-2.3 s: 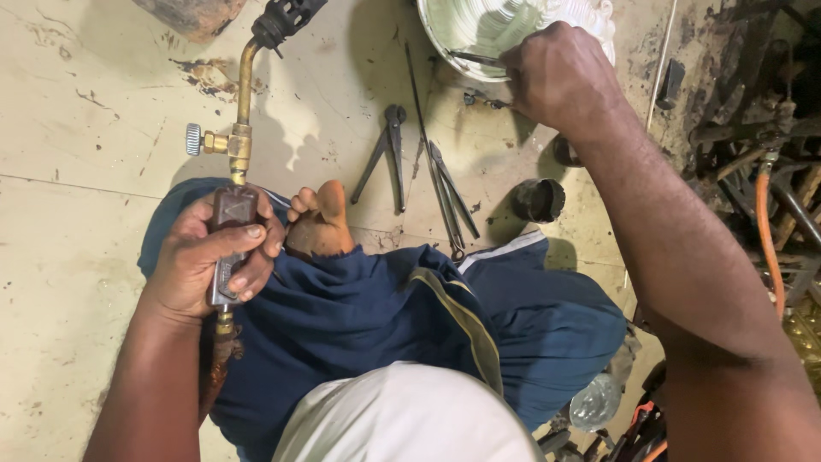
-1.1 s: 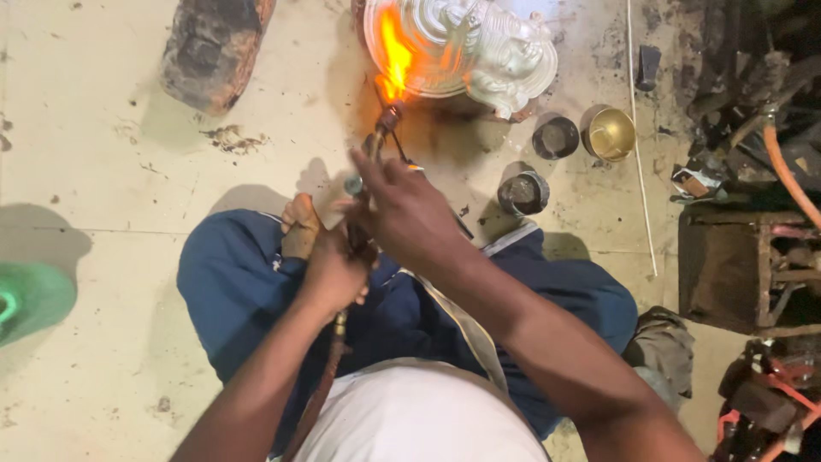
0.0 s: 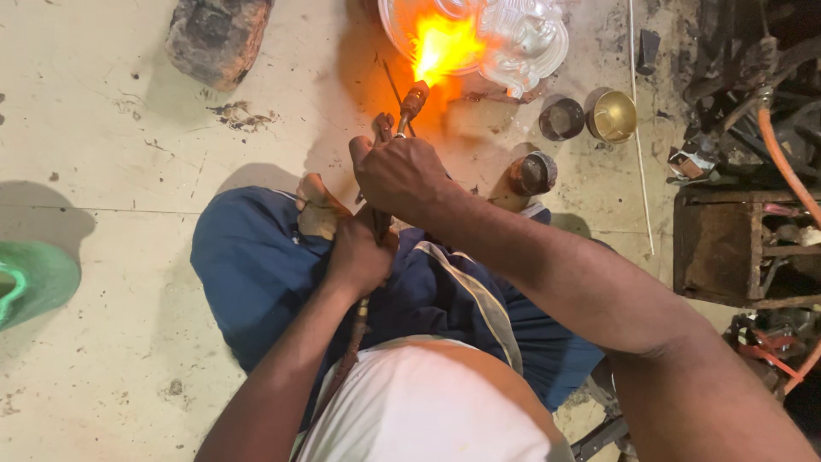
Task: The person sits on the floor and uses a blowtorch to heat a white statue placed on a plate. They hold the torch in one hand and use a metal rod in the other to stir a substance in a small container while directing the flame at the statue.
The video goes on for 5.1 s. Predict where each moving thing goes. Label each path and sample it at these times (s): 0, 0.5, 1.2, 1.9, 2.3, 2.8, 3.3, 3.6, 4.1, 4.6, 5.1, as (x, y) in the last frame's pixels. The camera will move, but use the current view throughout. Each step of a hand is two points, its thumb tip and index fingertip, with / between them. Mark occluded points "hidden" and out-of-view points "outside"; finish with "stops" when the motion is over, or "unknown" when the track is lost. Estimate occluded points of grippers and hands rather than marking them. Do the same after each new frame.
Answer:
brass gas blowtorch: (393, 160) (391, 157) (385, 185) (379, 186) stops
thin dark metal rod: (391, 85) (391, 85) (391, 85) (391, 85) (391, 85) (412, 134) (410, 130) (417, 125) (471, 137) (523, 146) (543, 149)
left hand: (389, 230)/(387, 221) (389, 234)/(384, 231) stops
right hand: (373, 172)/(382, 157) (370, 184)/(380, 160) (443, 171)/(444, 169) (447, 210)/(445, 207) (444, 193)/(445, 182) (447, 191)/(447, 176) (456, 181)/(456, 166) (474, 173)/(471, 167) (524, 226)/(514, 191) (555, 230)/(554, 207) (550, 223)/(545, 206)

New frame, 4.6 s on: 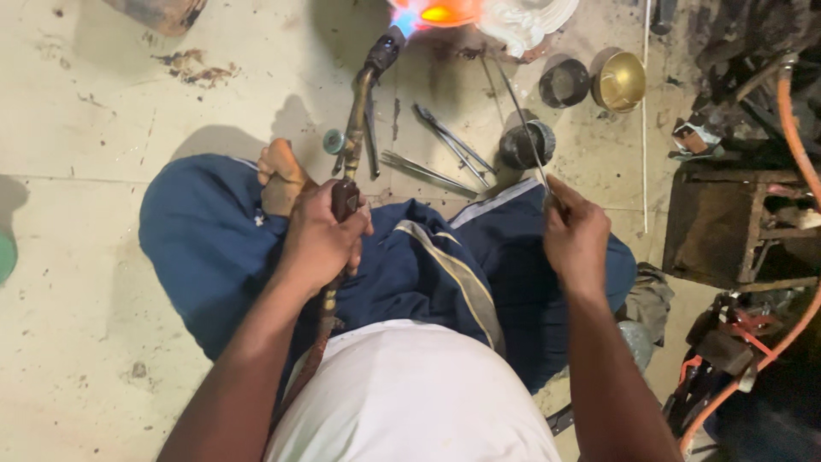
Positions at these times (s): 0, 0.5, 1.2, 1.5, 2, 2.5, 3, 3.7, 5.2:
thin dark metal rod: (521, 118) (534, 122) (555, 102) (570, 112) (506, 104) (475, 94) (463, 93) (467, 96) (494, 87)
right hand: (548, 208)/(548, 182) (542, 200)/(539, 180) (556, 180)/(554, 164) (579, 192)/(578, 172) (534, 192)/(533, 161) (504, 183)/(500, 152) (493, 193)/(485, 152) (492, 196)/(485, 153) (537, 168)/(532, 145)

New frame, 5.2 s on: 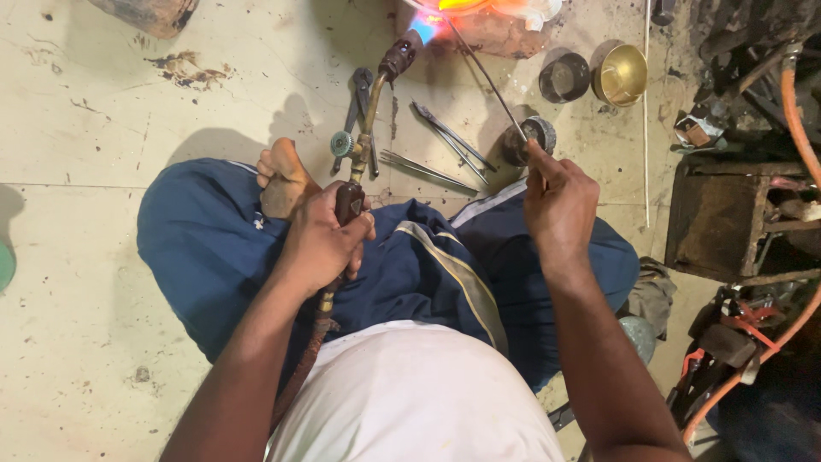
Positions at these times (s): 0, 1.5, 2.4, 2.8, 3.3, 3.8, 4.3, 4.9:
thin dark metal rod: (491, 85) (479, 71) (479, 64) (478, 64) (477, 64) (492, 68) (498, 65) (533, 34)
right hand: (537, 164)/(532, 141) (535, 152)/(529, 126) (537, 146)/(529, 118) (538, 146)/(528, 118) (537, 144)/(529, 116) (551, 151)/(544, 125) (563, 126)/(557, 112) (622, 73)/(608, 69)

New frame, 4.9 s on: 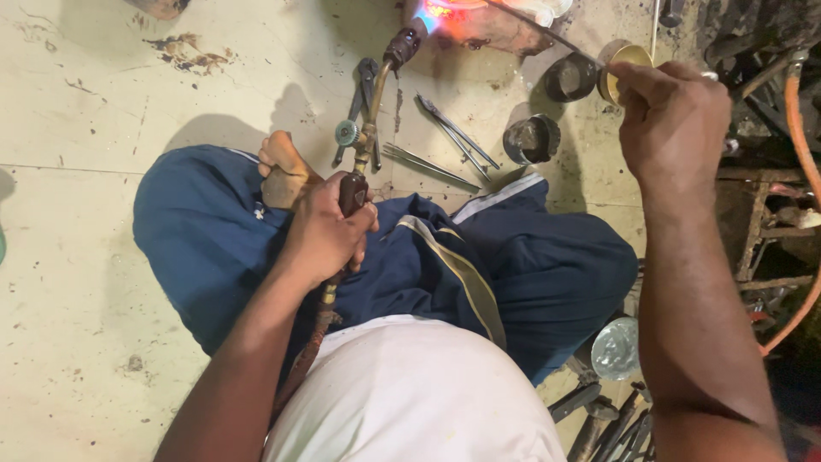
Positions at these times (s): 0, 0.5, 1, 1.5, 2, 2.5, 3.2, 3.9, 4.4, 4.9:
thin dark metal rod: (545, 32) (484, 92) (476, 69) (485, 67) (484, 63) (484, 66) (483, 63) (485, 60) (493, 77) (481, 75)
right hand: (633, 76)/(618, 71) (518, 184)/(512, 146) (522, 164)/(508, 128) (540, 153)/(524, 118) (543, 157)/(527, 116) (542, 156)/(525, 115) (545, 154)/(528, 112) (550, 142)/(532, 109) (544, 168)/(537, 136) (528, 173)/(519, 141)

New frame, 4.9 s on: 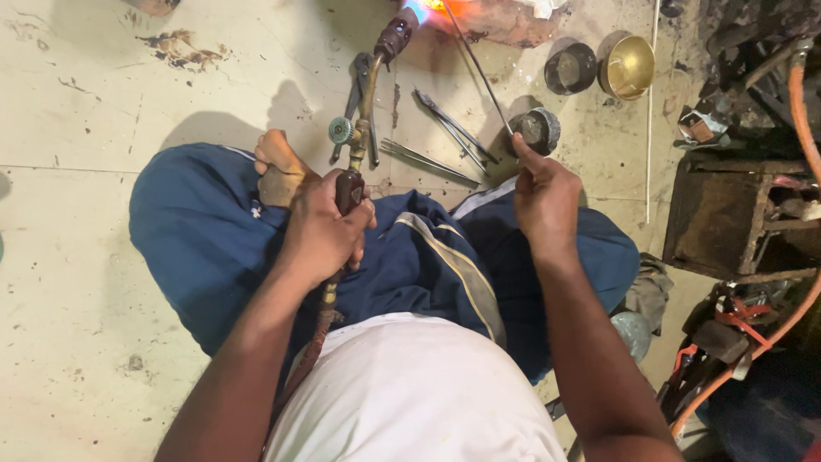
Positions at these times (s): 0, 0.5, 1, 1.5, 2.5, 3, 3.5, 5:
brass gas blowtorch: (359, 141) (358, 141) (344, 138) (361, 141) (350, 140) (224, 128) (263, 135) (298, 129)
thin dark metal rod: (480, 69) (469, 76) (467, 76) (463, 74) (463, 71) (460, 61) (465, 64) (478, 108)
left hand: (370, 204)/(364, 204) (369, 204)/(367, 204) (364, 197)/(361, 199) (370, 205)/(369, 201) (367, 205)/(363, 203) (277, 198)/(267, 184) (303, 205)/(297, 194) (328, 200)/(325, 199)
right hand: (528, 169)/(518, 136) (507, 174)/(495, 141) (506, 172)/(497, 135) (501, 165)/(487, 135) (499, 161)/(487, 130) (501, 163)/(490, 129) (501, 158)/(494, 124) (536, 189)/(521, 162)

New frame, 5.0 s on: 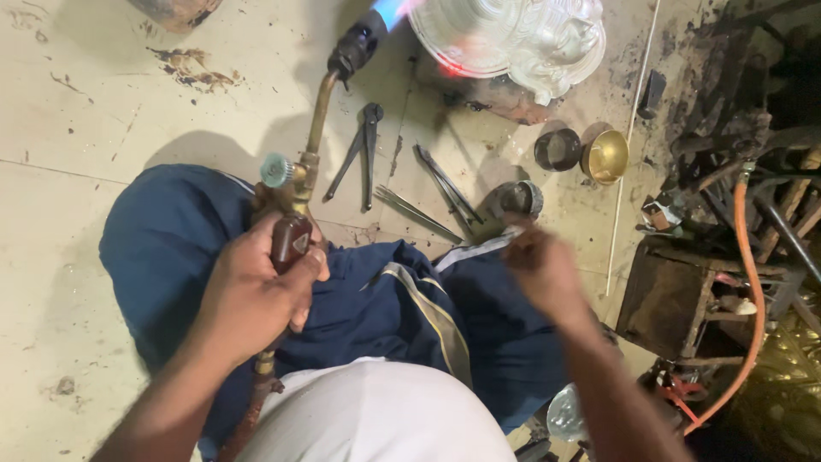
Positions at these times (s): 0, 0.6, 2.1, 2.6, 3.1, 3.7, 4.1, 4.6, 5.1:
brass gas blowtorch: (304, 180) (366, 211) (129, 223) (176, 190) (198, 159) (200, 153) stops
thin dark metal rod: (472, 173) hidden (411, 198) (430, 189) (435, 182) (444, 186) (398, 129) (378, 126) (378, 126)
long-nosed metal pliers: (445, 184) (445, 184) (445, 184) (445, 184) (445, 184) (445, 184) (445, 184) (433, 178) (428, 180)
left hand: (322, 253)/(319, 251) (357, 297)/(337, 301) (188, 276)/(178, 256) (213, 256)/(211, 236) (231, 225)/(231, 214) (231, 220)/(228, 210) (227, 218)/(224, 207) stops
right hand: (515, 258)/(504, 230) (333, 248)/(317, 208) (434, 278)/(437, 237) (449, 258)/(452, 231) (457, 254)/(457, 228) (465, 251)/(461, 225) (419, 202)/(422, 175) (442, 193)/(443, 178) (431, 200)/(436, 191)

